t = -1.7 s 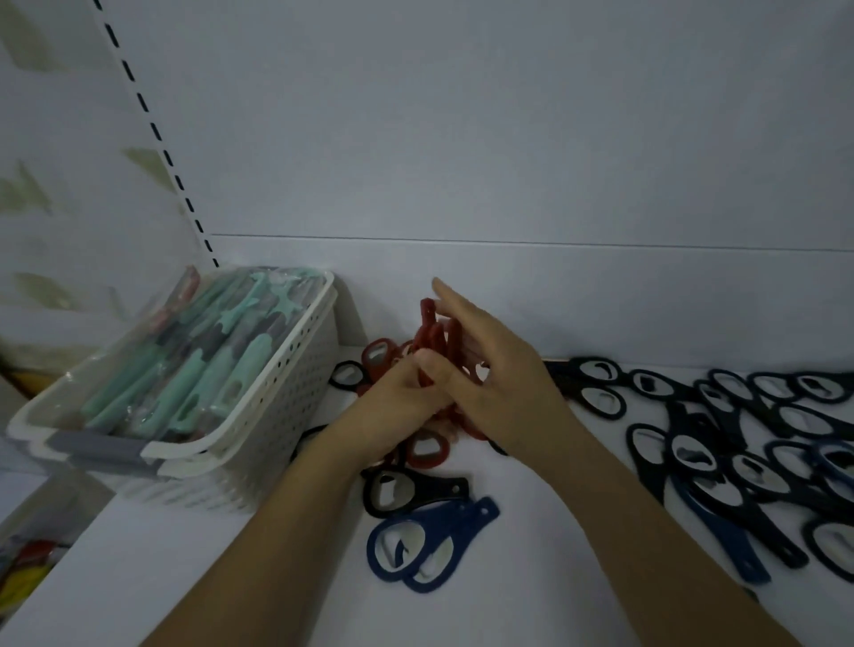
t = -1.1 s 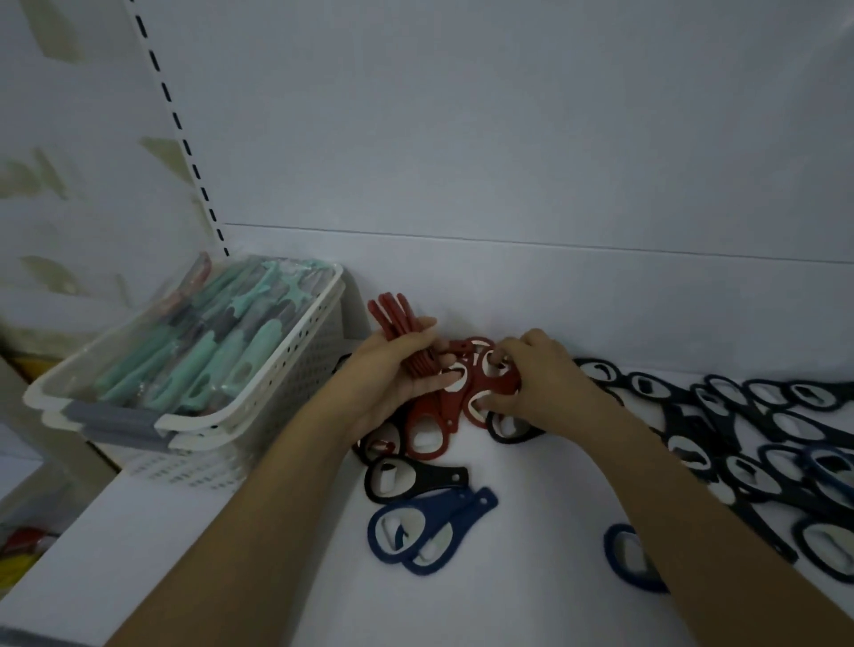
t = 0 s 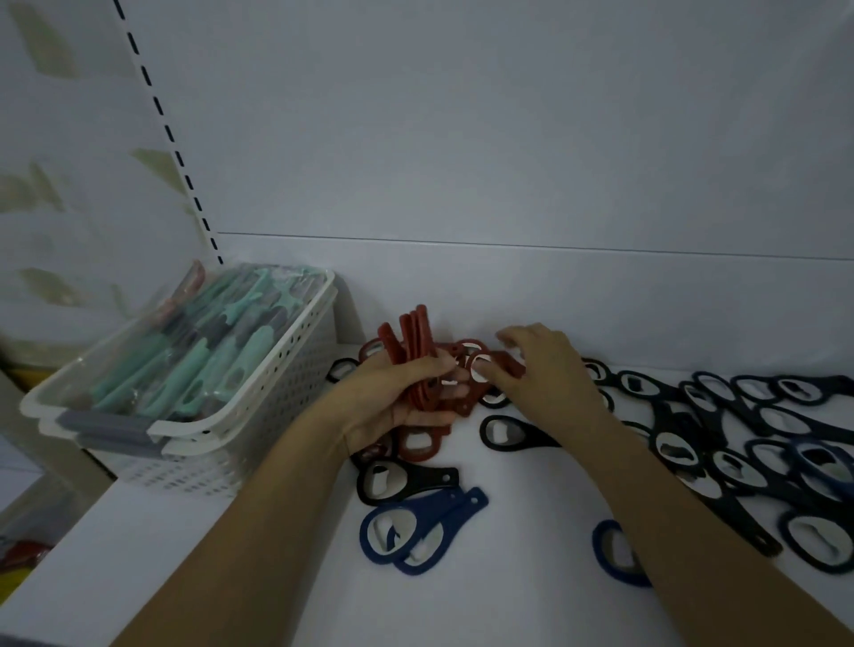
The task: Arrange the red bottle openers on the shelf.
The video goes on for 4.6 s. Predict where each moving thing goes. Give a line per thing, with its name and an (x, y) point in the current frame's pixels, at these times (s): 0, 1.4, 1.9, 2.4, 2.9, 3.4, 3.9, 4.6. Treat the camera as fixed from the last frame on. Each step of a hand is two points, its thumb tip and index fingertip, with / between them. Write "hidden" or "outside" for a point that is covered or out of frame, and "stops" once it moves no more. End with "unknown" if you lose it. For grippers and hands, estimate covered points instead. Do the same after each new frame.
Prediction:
stack of red bottle openers: (416, 358) (381, 340) (416, 360) (456, 358) (473, 382) (659, 406) outside outside
left hand: (457, 365)/(459, 362) (417, 348)/(408, 332) (434, 332)/(456, 350) (483, 410)/(496, 392) (508, 403)/(508, 381) (687, 448)/(668, 417) outside outside
right hand: (477, 363)/(496, 339) (444, 394)/(469, 413) (499, 321)/(477, 323) (420, 376)/(427, 295) (455, 339)/(444, 335) (816, 435)/(793, 418) outside outside

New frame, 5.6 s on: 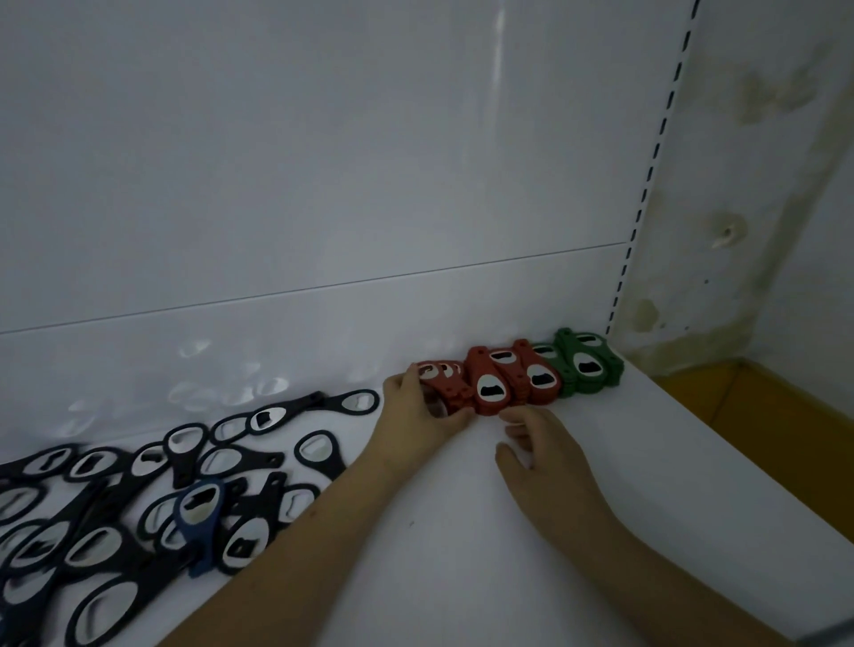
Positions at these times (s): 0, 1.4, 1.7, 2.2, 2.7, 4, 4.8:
left hand: (470, 413)/(440, 370) (421, 384)/(444, 378) (419, 383)/(437, 390) (472, 419)/(450, 423) (470, 410)/(444, 408) (404, 444)/(381, 384) outside
right hand: (500, 441)/(498, 410) (507, 414)/(501, 378) (481, 393)/(470, 369) (607, 348)/(628, 327) (614, 349)/(600, 362) (422, 328)/(435, 297) outside

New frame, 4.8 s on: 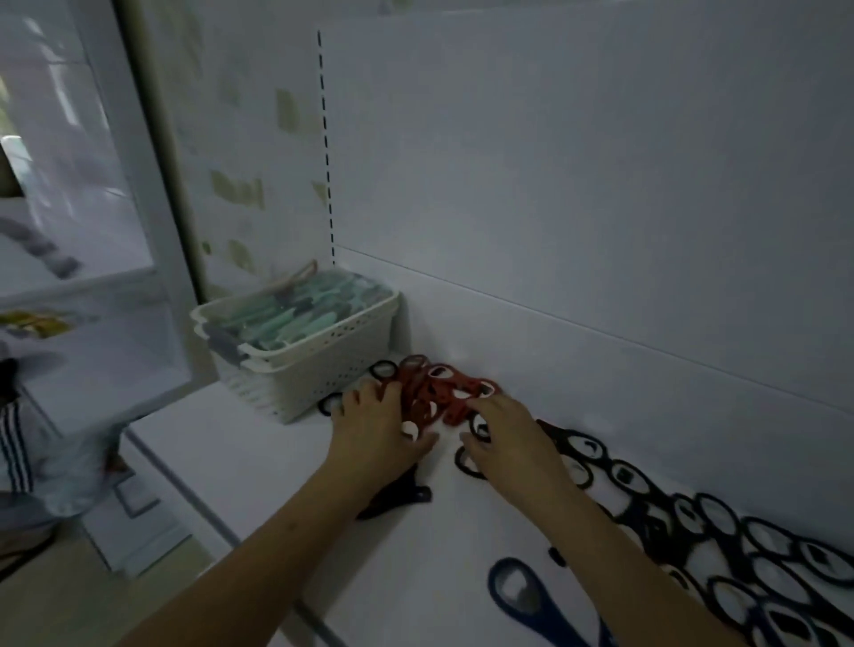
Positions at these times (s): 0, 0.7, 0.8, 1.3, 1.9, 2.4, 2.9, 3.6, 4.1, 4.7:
stack of red bottle openers: hidden (401, 395) (396, 390) (394, 391) (368, 369) (362, 369) (353, 374) (356, 381) (372, 378) (384, 390)
left hand: (434, 433)/(397, 390) (428, 422)/(421, 380) (423, 407)/(420, 379) (409, 378)/(424, 371) (375, 366)/(379, 362) (380, 347)/(395, 368) (376, 358)/(371, 369) (385, 360)/(381, 373) (387, 373)/(404, 369) (396, 396)/(412, 384)
right hand: (459, 430)/(457, 410) (426, 395)/(426, 396) (437, 390)/(437, 393) (420, 373)/(420, 366) (400, 419)/(435, 430) (418, 368)/(413, 378) (403, 446)/(428, 435) (417, 440)/(439, 388) (476, 375)/(476, 380) (442, 387)/(452, 364)

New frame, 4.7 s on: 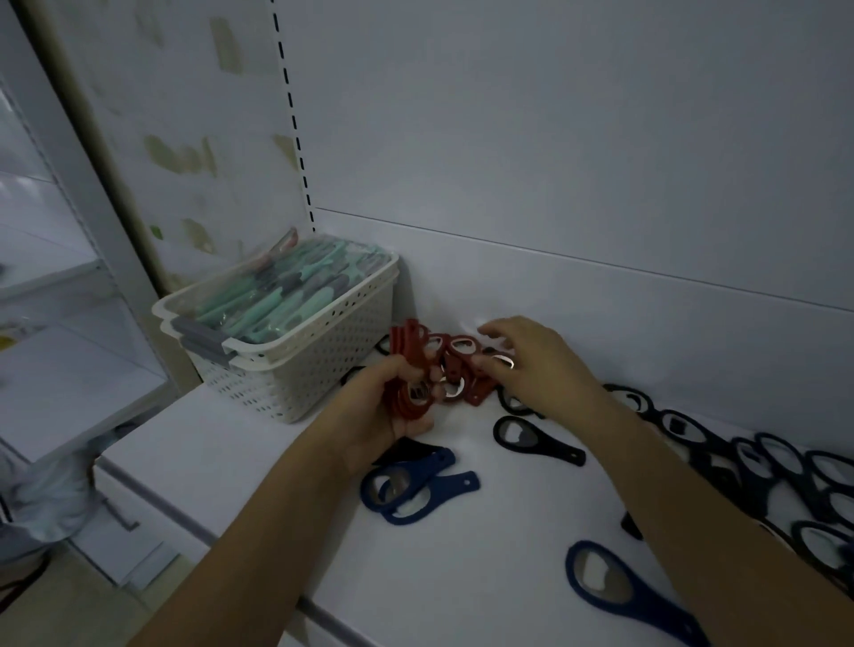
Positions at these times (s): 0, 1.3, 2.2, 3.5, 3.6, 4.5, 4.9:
stack of red bottle openers: (410, 371) (431, 392) (410, 372) (425, 373) (410, 367) (402, 364) (408, 372)
left hand: (426, 376)/(442, 359) (444, 364)/(470, 384) (431, 356)/(447, 354) (441, 353)/(457, 352) (428, 343)/(442, 346) (412, 331)/(430, 340) (434, 355)/(441, 351)
right hand: (473, 358)/(478, 331) (468, 327)/(464, 305) (489, 321)/(501, 307) (458, 304)/(460, 325) (479, 304)/(483, 316) (480, 301)/(472, 303) (440, 341)/(439, 323)

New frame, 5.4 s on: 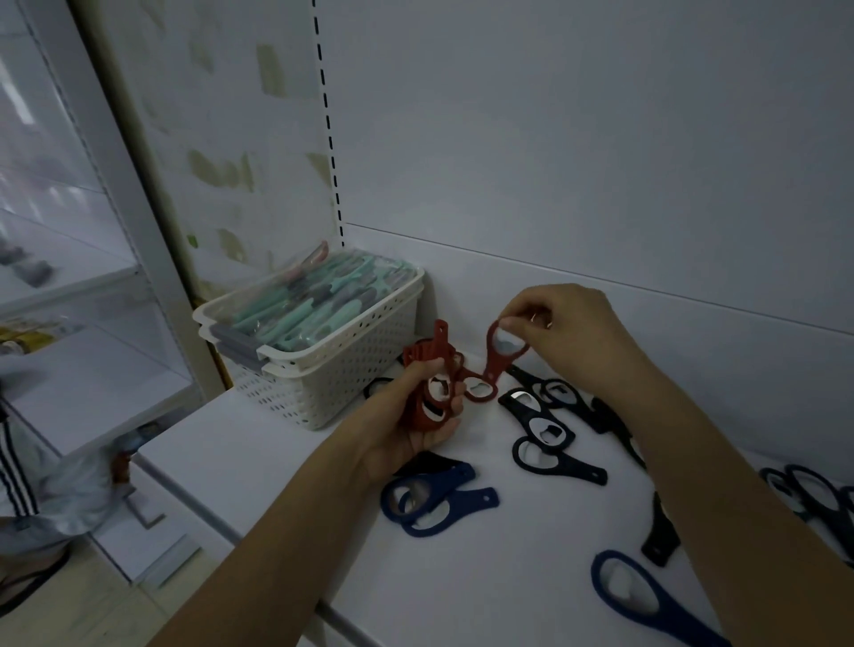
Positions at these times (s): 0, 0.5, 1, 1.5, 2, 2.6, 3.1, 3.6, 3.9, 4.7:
stack of red bottle openers: (430, 383) (419, 383) (418, 372) (450, 382) (483, 391) outside outside outside outside outside
left hand: (451, 367)/(464, 372) (428, 346)/(451, 356) (433, 347)/(453, 354) (483, 399)/(486, 366) (511, 416)/(514, 381) outside outside outside outside outside
right hand: (502, 318)/(498, 322) (451, 378)/(448, 374) (437, 372)/(435, 375) (451, 356)/(448, 311) (499, 345)/(486, 319) outside outside outside outside outside

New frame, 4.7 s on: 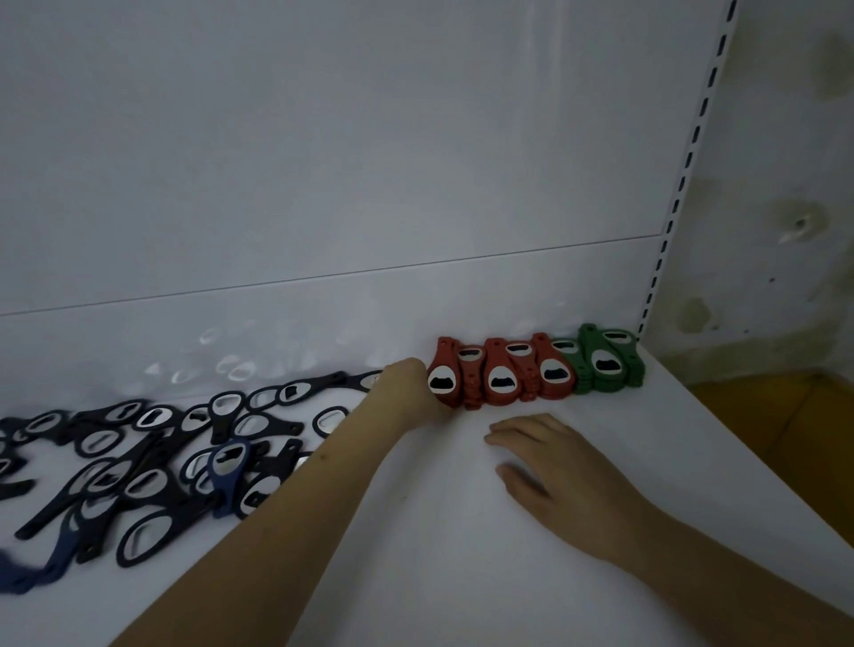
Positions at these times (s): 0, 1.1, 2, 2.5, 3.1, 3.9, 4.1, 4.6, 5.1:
small bunch of red bottle openers: outside outside outside outside outside (43, 416) (182, 403) (390, 384) (417, 378)
left hand: (446, 400)/(425, 400) outside outside outside outside outside (120, 431)/(105, 411) (373, 386)/(359, 396) (414, 389)/(392, 389)
right hand: (501, 466)/(484, 437) outside outside outside outside outside/(22, 378) (184, 402)/(204, 399) (410, 456)/(420, 457) (440, 462)/(430, 454)

